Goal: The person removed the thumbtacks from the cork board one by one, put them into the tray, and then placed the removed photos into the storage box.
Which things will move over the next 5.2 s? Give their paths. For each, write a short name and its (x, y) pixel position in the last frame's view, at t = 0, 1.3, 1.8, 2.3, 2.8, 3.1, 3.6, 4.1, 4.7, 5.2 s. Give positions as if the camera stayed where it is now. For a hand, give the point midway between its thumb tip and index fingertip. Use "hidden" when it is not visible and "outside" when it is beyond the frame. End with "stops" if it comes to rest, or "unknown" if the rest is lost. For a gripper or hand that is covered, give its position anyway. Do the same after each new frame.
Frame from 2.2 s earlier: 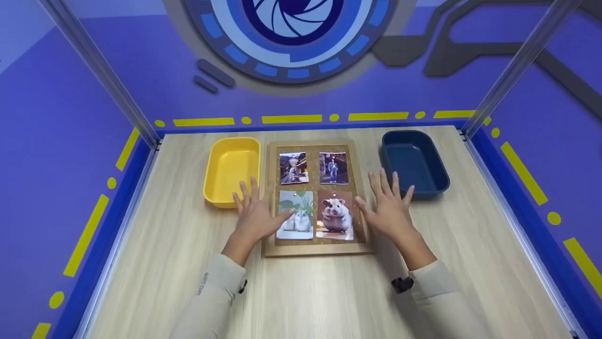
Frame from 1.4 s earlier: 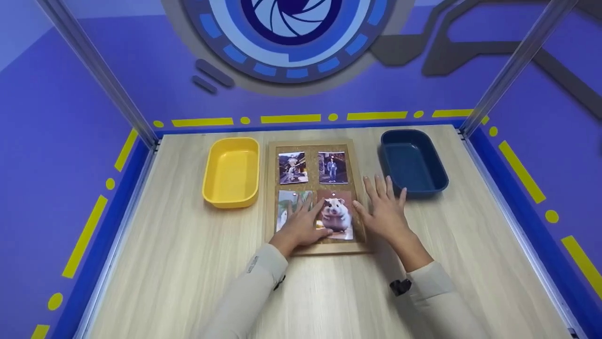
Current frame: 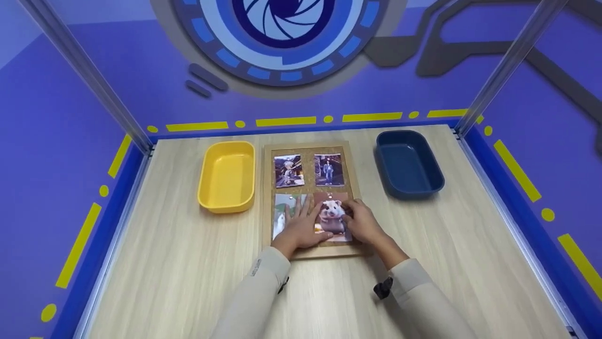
right hand: (344, 214) (336, 202) stops

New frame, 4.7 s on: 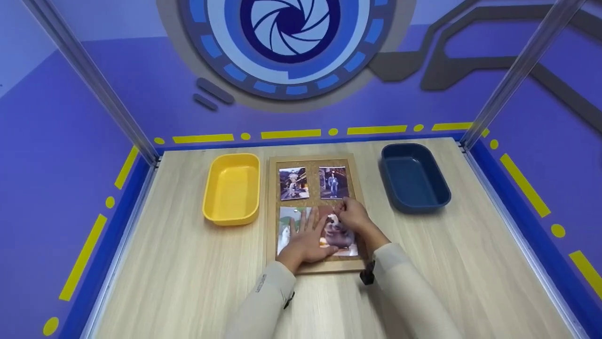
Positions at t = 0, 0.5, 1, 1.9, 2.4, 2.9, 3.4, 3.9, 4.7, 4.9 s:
small metal thumbtack: (335, 209) (335, 209) (337, 209) (387, 186) (415, 184) (415, 189) hidden hidden hidden hidden
right hand: (341, 215) (341, 214) (344, 212) (391, 190) (419, 187) (422, 193) (416, 196) stops

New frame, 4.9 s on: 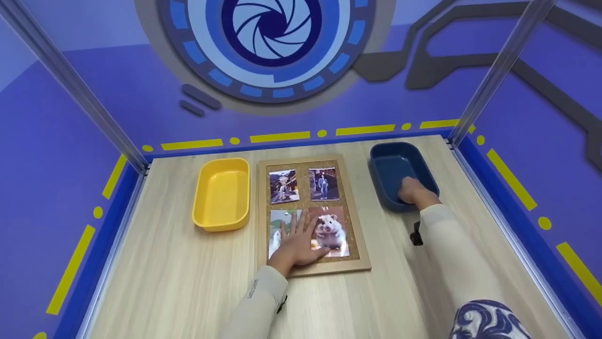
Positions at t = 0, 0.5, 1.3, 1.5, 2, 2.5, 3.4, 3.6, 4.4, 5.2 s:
right hand: (405, 195) (404, 189) (391, 180) (382, 184) (355, 214) (346, 233) stops

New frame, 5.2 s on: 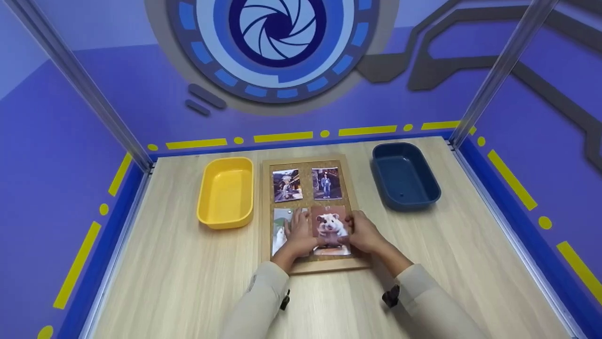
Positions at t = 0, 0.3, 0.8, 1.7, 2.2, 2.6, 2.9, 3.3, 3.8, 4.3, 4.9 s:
single hamster photo with reddish-brown background: (331, 230) (331, 230) (332, 230) (331, 229) (327, 226) (322, 221) (320, 217) (310, 210) (301, 209) (293, 204) (294, 206)
left hand: (324, 228) (323, 230) (321, 233) (320, 234) (318, 229) (315, 225) (313, 221) (300, 211) (291, 210) (283, 206) (284, 207)
right hand: (345, 234) (345, 234) (345, 234) (345, 231) (348, 231) (348, 230) (348, 230) (347, 231) (337, 227) (338, 231) (334, 225)

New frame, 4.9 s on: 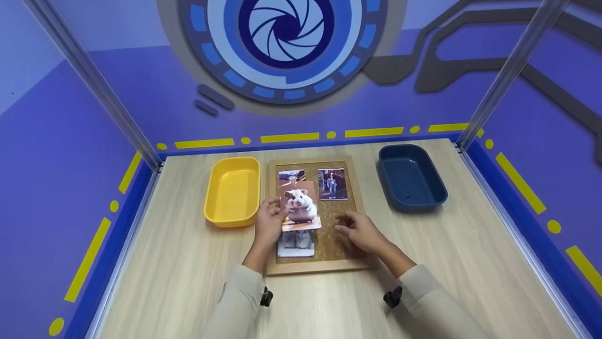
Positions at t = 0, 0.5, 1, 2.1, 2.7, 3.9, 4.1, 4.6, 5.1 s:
single hamster photo with reddish-brown background: (300, 205) (318, 215) (325, 214) (331, 211) (298, 201) (245, 200) (244, 200) stops
left hand: (289, 207) (307, 216) (284, 210) (220, 215) (220, 220) stops
right hand: (339, 225) (335, 218) (342, 216) (347, 213) (315, 201) (258, 198) (255, 201) (257, 196) (283, 210)

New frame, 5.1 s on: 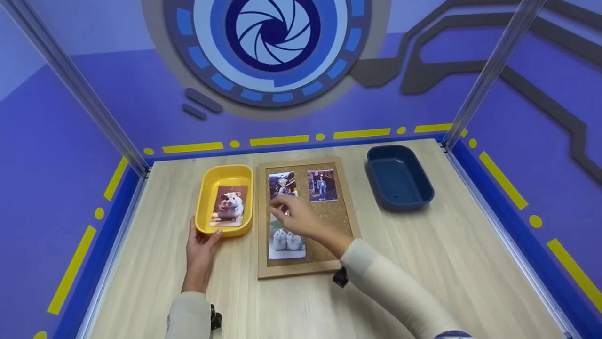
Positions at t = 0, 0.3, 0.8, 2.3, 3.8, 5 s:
left hand: (209, 225) (210, 225) (214, 229) (286, 238) stops
right hand: (274, 212) (302, 224) (316, 229) (299, 230) (290, 221) (290, 218)

